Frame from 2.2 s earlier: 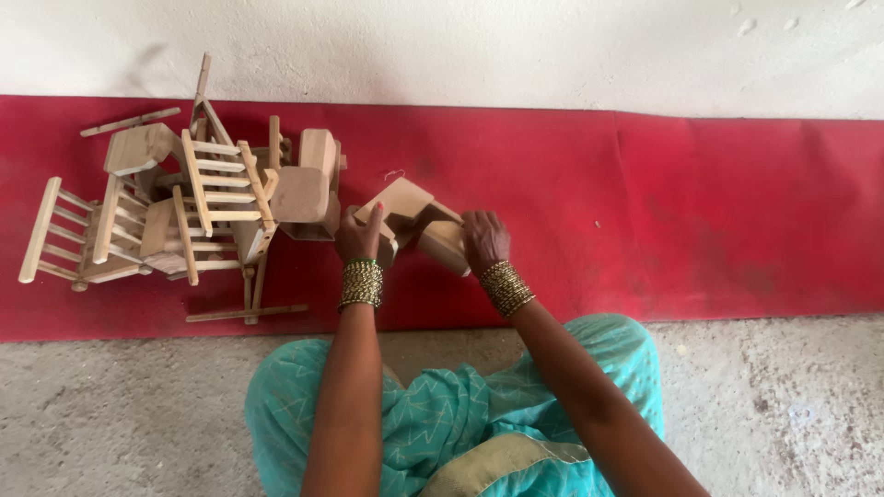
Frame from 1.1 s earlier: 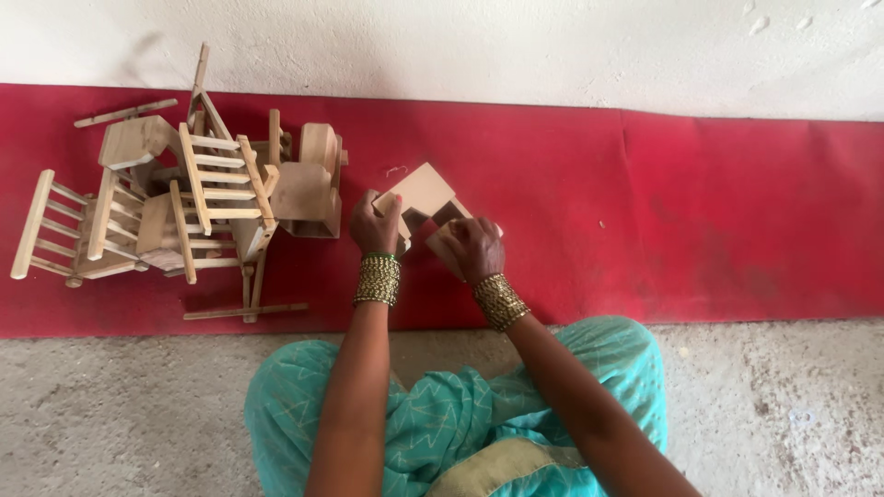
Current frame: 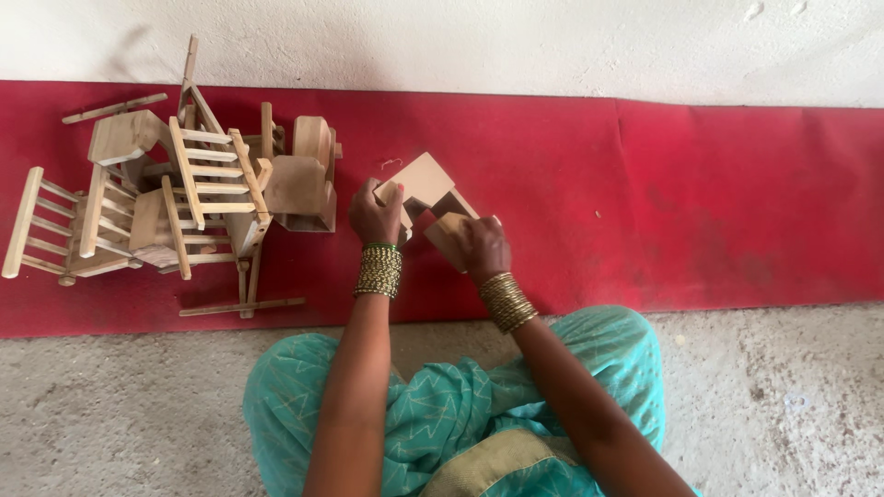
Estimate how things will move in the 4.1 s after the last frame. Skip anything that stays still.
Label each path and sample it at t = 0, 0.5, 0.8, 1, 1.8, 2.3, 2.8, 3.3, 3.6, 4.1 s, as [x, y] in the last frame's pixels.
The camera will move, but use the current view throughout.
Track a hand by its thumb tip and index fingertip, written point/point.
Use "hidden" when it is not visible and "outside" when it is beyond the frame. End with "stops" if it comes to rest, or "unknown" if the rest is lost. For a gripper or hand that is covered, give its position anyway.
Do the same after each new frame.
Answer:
wooden toy truck: [434, 208] [436, 209] [434, 210] [437, 208] [438, 209] [441, 210] [454, 212] stops
small piece of sandpaper: [461, 229] [468, 244] [470, 250] [456, 227] [458, 217] [459, 210] [463, 205] [467, 201] [470, 192] [474, 180]
left hand: [401, 185]/[381, 183] [404, 185]/[384, 183] [398, 185]/[382, 187] [411, 182]/[393, 191] [401, 181]/[391, 188] [413, 182]/[395, 196] [428, 181]/[416, 192] [432, 182]/[418, 194] stops
right hand: [455, 228]/[467, 221] [468, 241]/[464, 241] [471, 243]/[466, 246] [459, 220]/[459, 220] [496, 239]/[494, 247] [470, 194]/[471, 201] [494, 187]/[492, 192] [466, 193]/[470, 190] [456, 200]/[467, 194] [460, 185]/[474, 168]

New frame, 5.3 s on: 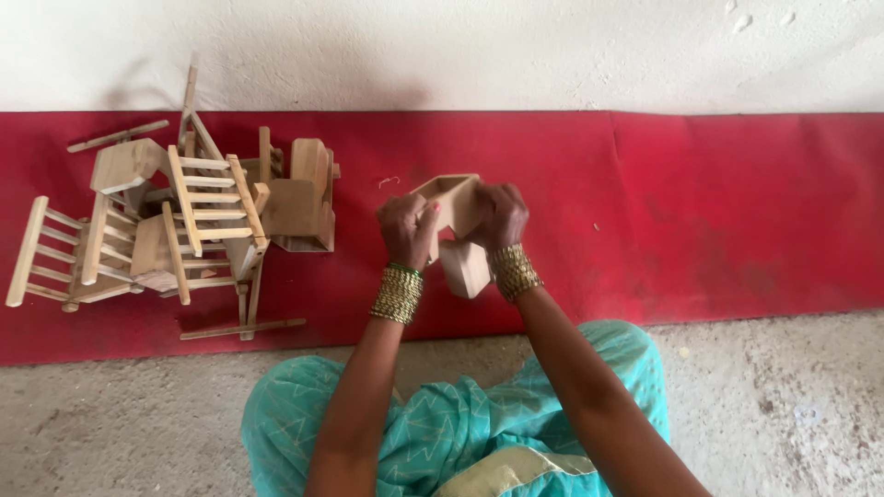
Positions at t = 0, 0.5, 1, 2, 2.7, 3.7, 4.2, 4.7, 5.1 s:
wooden toy truck: [456, 229] [462, 231] [479, 236] [493, 242] [472, 224] [616, 199] [629, 208] stops
wooden toy cart with rails: [221, 207] [221, 207] [221, 207] [221, 207] [221, 207] [221, 207] [227, 258] [246, 196] [424, 197]
small piece of sandpaper: [479, 200] [498, 199] [518, 198] [539, 199] hidden hidden hidden hidden hidden
left hand: [431, 200]/[424, 218] [448, 203]/[438, 216] [475, 224]/[456, 218] [492, 265]/[443, 168] [452, 223]/[409, 167] [275, 191]/[235, 148] [261, 227]/[234, 242] [251, 166]/[255, 167] [418, 160]/[422, 161]
right hand: [453, 217]/[479, 186] [477, 195]/[488, 187] [526, 195]/[521, 197] [537, 189]/[530, 193] [509, 221]/[501, 217] [661, 200]/[643, 201] [674, 221]/[646, 225] [673, 237]/[635, 240] [564, 198]/[546, 215]

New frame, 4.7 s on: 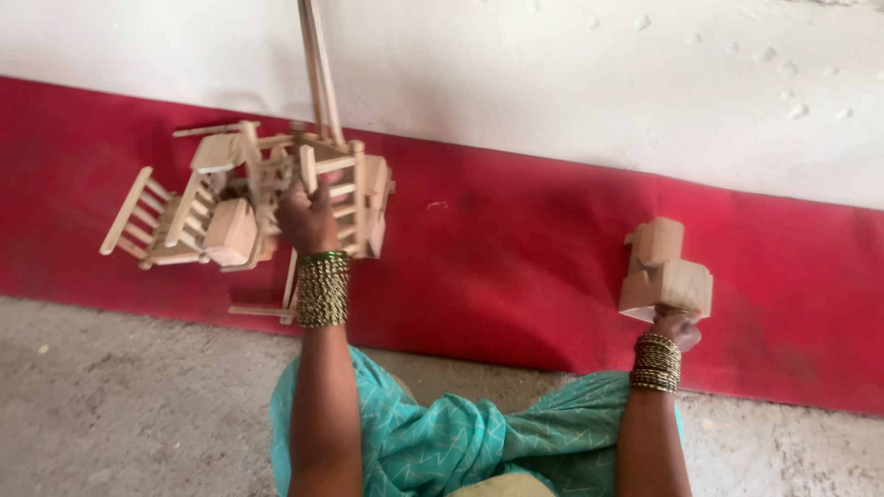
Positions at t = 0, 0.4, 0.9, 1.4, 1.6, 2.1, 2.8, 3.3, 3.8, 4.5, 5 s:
wooden toy cart with rails: [318, 193] [475, 219] [493, 268] [486, 269] [486, 268] [472, 269] [449, 267] [460, 272] [467, 276] [469, 282] [470, 284]
small piece of sandpaper: hidden hidden [520, 231] hidden hidden hidden [477, 278] [488, 257] [497, 272] [493, 242] [509, 254]
left hand: [321, 171]/[323, 173] [470, 189]/[474, 190] [485, 232]/[490, 242] [473, 233]/[470, 242] [472, 227]/[479, 236] [453, 226]/[454, 247] [419, 228]/[419, 242] [409, 227]/[428, 232] [440, 231]/[434, 250] [442, 235]/[440, 251] [439, 236]/[440, 244]
right hand: [709, 308]/[669, 305] [601, 250]/[581, 264] [529, 220]/[522, 227] [494, 240]/[495, 242] [500, 274]/[501, 274] [526, 253]/[524, 251] [481, 273]/[471, 271] [493, 242]/[484, 248] [503, 258]/[492, 264] [507, 229]/[496, 231] [523, 252]/[514, 248]

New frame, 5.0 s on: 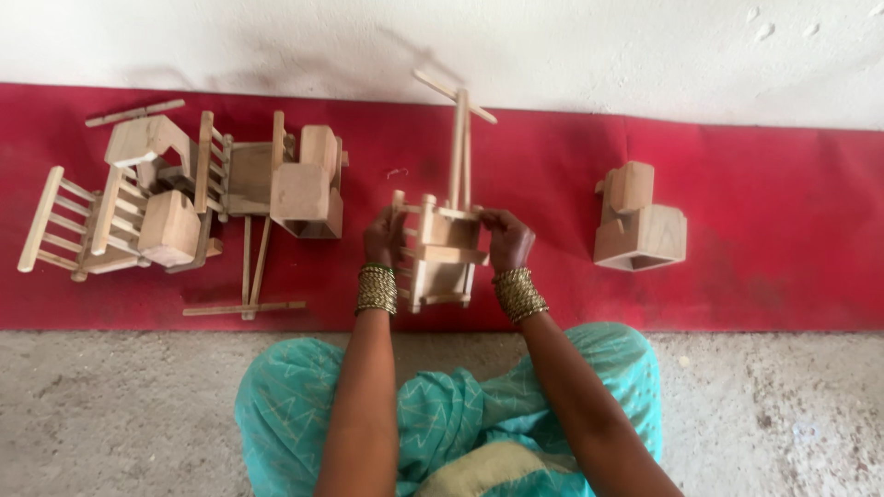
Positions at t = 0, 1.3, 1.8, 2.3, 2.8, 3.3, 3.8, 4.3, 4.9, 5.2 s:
wooden toy cart with rails: [441, 253] [453, 223] [482, 243] [467, 229] [477, 229] [477, 233] [478, 232] [480, 235] stops
small piece of sandpaper: [479, 215] [512, 257] [531, 243] [529, 218] [467, 248] [471, 261] hidden hidden hidden hidden
left hand: [405, 204]/[408, 212] [476, 200]/[461, 181] [472, 209]/[465, 204] [435, 229]/[420, 222] [474, 261]/[449, 247] [460, 248]/[441, 252] [461, 250]/[429, 216] [465, 263]/[432, 225] [463, 255]/[432, 229] [468, 247]/[435, 223]
right hand: [493, 211]/[484, 209] [516, 247]/[512, 239] [542, 237]/[537, 227] [537, 212]/[533, 203] [474, 218]/[468, 222] [488, 248]/[473, 229] [468, 245]/[471, 211] [458, 235]/[445, 202] [464, 231]/[451, 205] [466, 248]/[452, 227]

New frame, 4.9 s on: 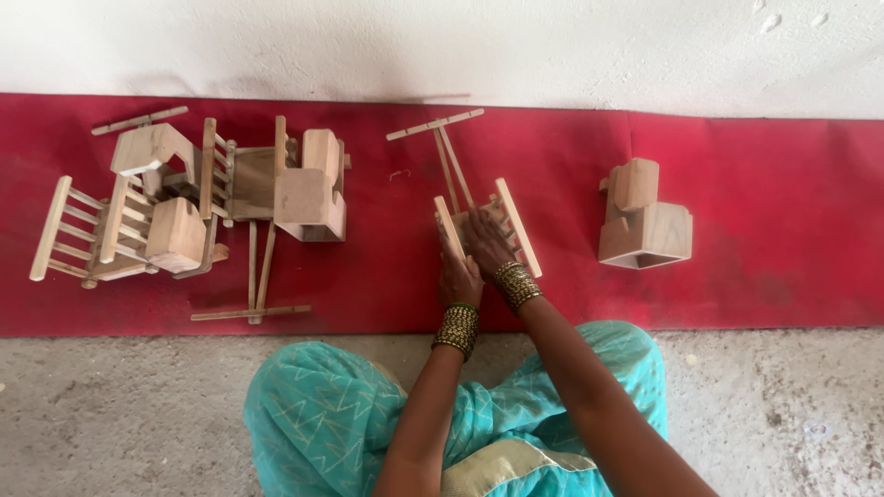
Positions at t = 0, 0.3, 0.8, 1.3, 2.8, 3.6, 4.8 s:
small piece of sandpaper: hidden hidden hidden [501, 214] [490, 230] hidden hidden
left hand: [468, 255]/[436, 229] [473, 246]/[439, 222] [474, 248]/[443, 224] [470, 253]/[438, 224] [471, 248]/[498, 224] [463, 257]/[437, 231] [467, 258]/[442, 236]
right hand: [468, 231]/[454, 204] [470, 247]/[456, 227] [475, 243]/[471, 232] [502, 207]/[506, 210] [501, 219]/[492, 218] [474, 263]/[458, 235] [461, 245]/[457, 208]

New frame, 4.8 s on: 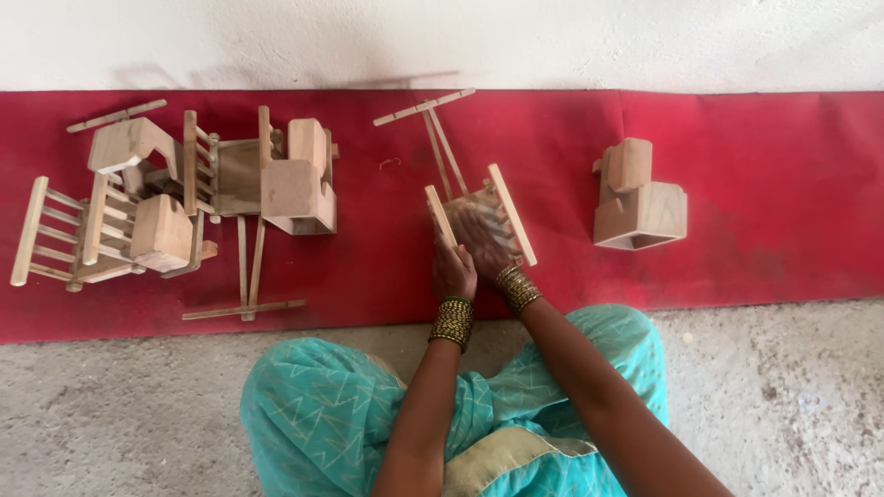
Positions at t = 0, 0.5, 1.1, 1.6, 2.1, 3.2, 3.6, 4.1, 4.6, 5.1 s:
wooden toy cart with rails: [478, 224] [477, 224] [476, 224] [476, 223] [475, 224] [473, 225] [473, 226] [475, 220] [470, 227] [456, 226]
small piece of sandpaper: hidden [462, 229] [470, 252] [466, 247] [464, 233] [452, 227] [453, 228] [455, 229] [456, 229] [530, 211]
left hand: [461, 246]/[435, 225] [460, 249]/[435, 229] [457, 247]/[431, 224] [457, 247]/[431, 223] [457, 245]/[431, 225] [451, 249]/[427, 226] [452, 250]/[427, 229] [460, 234]/[429, 218] [426, 219]/[445, 220] [442, 214]/[429, 202]
right hand: [454, 232]/[449, 195] [453, 237]/[448, 201] [470, 216]/[450, 204] [466, 225]/[448, 211] [449, 224]/[450, 201] [453, 208]/[450, 199] [454, 198]/[451, 195] [469, 248]/[467, 252] [454, 227]/[447, 223] [536, 196]/[530, 190]

